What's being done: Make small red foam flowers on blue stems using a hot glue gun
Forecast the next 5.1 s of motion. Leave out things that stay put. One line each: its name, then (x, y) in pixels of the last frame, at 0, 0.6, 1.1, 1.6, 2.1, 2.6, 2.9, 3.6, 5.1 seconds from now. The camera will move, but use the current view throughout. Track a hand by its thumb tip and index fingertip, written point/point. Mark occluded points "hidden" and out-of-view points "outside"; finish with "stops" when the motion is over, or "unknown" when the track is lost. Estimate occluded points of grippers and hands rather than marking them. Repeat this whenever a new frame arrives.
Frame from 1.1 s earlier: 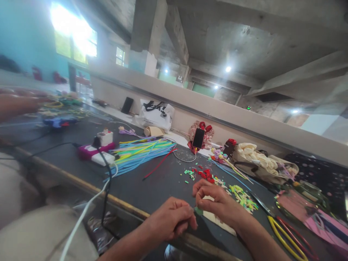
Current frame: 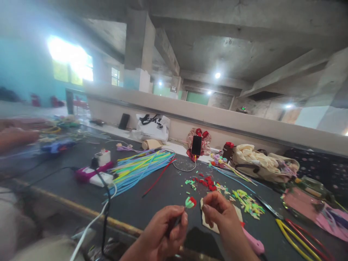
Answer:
red flower on blue stem: (189, 205) (185, 204) (191, 217) (192, 207) (181, 195) (177, 190) (178, 190) (183, 197) (173, 187)
left hand: (184, 209)/(183, 223) (181, 210)/(180, 222) (185, 223)/(187, 234) (189, 218)/(191, 211) (181, 204)/(180, 204) (178, 198)/(179, 201) (179, 198)/(180, 203) (182, 204)/(183, 209) (175, 197)/(176, 198)
right hand: (203, 207)/(205, 205) (195, 225)/(189, 189) (188, 229)/(184, 212) (193, 216)/(186, 191) (207, 198)/(207, 205) (198, 217)/(194, 209) (198, 207)/(194, 199) (184, 200)/(181, 191) (190, 192)/(188, 189)

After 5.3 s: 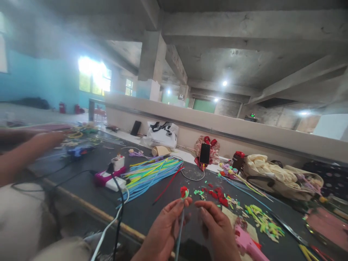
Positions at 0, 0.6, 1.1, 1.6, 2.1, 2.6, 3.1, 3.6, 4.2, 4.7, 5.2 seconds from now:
red flower on blue stem: (184, 195) (188, 198) (185, 204) (184, 205) (184, 208) (181, 213) (179, 236) (183, 228) (185, 229) (186, 227) (186, 216)
left hand: (184, 203)/(185, 203) (187, 207)/(189, 202) (187, 209)/(190, 209) (186, 212)/(188, 210) (187, 214)/(188, 212) (183, 213)/(185, 218) (185, 236)/(184, 241) (187, 228)/(188, 236) (190, 231)/(188, 238) (188, 229)/(187, 236) (189, 218)/(189, 222)
right hand: (198, 210)/(193, 208) (190, 213)/(188, 219) (188, 223)/(184, 228) (188, 225)/(183, 230) (187, 228)/(183, 233) (193, 232)/(187, 223) (210, 231)/(201, 237) (189, 248)/(186, 237) (193, 241)/(188, 233) (194, 243)/(188, 235) (201, 232)/(200, 216)

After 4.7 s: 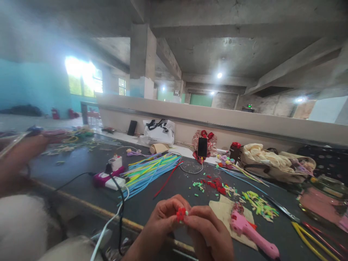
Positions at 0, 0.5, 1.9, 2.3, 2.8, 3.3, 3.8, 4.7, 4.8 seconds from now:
red flower on blue stem: (182, 215) (183, 206) (192, 202) (195, 203) (195, 201) (191, 196) (187, 192) (196, 187) (197, 189)
left hand: (184, 217)/(184, 223) (185, 207)/(186, 211) (192, 211)/(192, 212) (188, 202)/(188, 204) (193, 205)/(192, 221) (190, 209)/(192, 219) (187, 204)/(192, 212) (183, 204)/(185, 206) (185, 203)/(186, 206)
right hand: (191, 229)/(184, 222) (197, 219)/(195, 204) (191, 203)/(191, 190) (196, 200)/(195, 189) (195, 200)/(194, 189) (203, 191)/(198, 188) (198, 204)/(199, 211) (195, 211)/(190, 216) (196, 213)/(192, 218)

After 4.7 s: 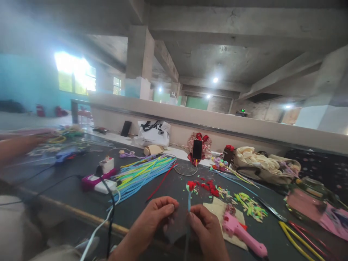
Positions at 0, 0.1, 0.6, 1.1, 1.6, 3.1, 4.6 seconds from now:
red flower on blue stem: (190, 190) (191, 191) (189, 197) (190, 200) (194, 202) (197, 209) (201, 215)
left hand: (177, 207)/(179, 209) (178, 206)/(179, 209) (181, 208)/(176, 217) (185, 215)/(185, 218) (181, 207)/(178, 218) (198, 218)/(193, 221) (200, 220)/(197, 227)
right hand: (189, 215)/(184, 219) (189, 216)/(185, 221) (190, 224)/(186, 232) (190, 227)/(186, 233) (195, 228)/(189, 236) (209, 226)/(207, 224) (204, 231)/(209, 203)

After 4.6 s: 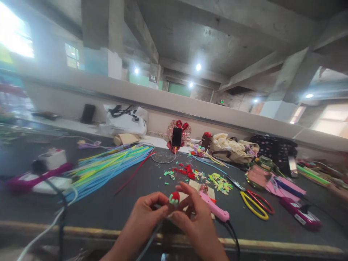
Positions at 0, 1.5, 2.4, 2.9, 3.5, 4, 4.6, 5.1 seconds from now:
red flower on blue stem: (173, 200) (186, 189) (179, 182) (160, 180) stops
pink hot glue gun: (211, 205) (212, 197) (226, 189) (197, 202) (192, 204) (187, 203) (186, 206) (189, 204)
left hand: (172, 205)/(168, 212) (190, 196)/(189, 200) (182, 187)/(183, 195) (163, 186)/(166, 189) (163, 188)/(165, 197) (163, 186)/(168, 193) stops
right hand: (175, 215)/(181, 188) (214, 203)/(210, 194) (230, 188)/(219, 188) (205, 219)/(187, 194) (177, 190)/(171, 187) (190, 206)/(177, 204) (169, 196)/(165, 188) (170, 185)/(165, 186)

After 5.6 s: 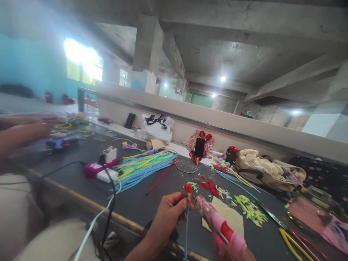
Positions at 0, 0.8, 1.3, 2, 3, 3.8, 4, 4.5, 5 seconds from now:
red flower on blue stem: (189, 191) (188, 191) (189, 192) (181, 185) (188, 193) stops
left hand: (192, 197)/(196, 206) (192, 198)/(194, 204) (192, 199)/(193, 208) (186, 194)/(185, 192) (193, 202)/(190, 200) stops
right hand: (195, 205)/(190, 211) (193, 206)/(186, 214) (196, 206)/(187, 213) (224, 238)/(223, 215) (246, 206)/(242, 201) (248, 198)/(248, 196) (247, 197)/(247, 195) (243, 194)/(242, 191) (239, 196)/(238, 193)

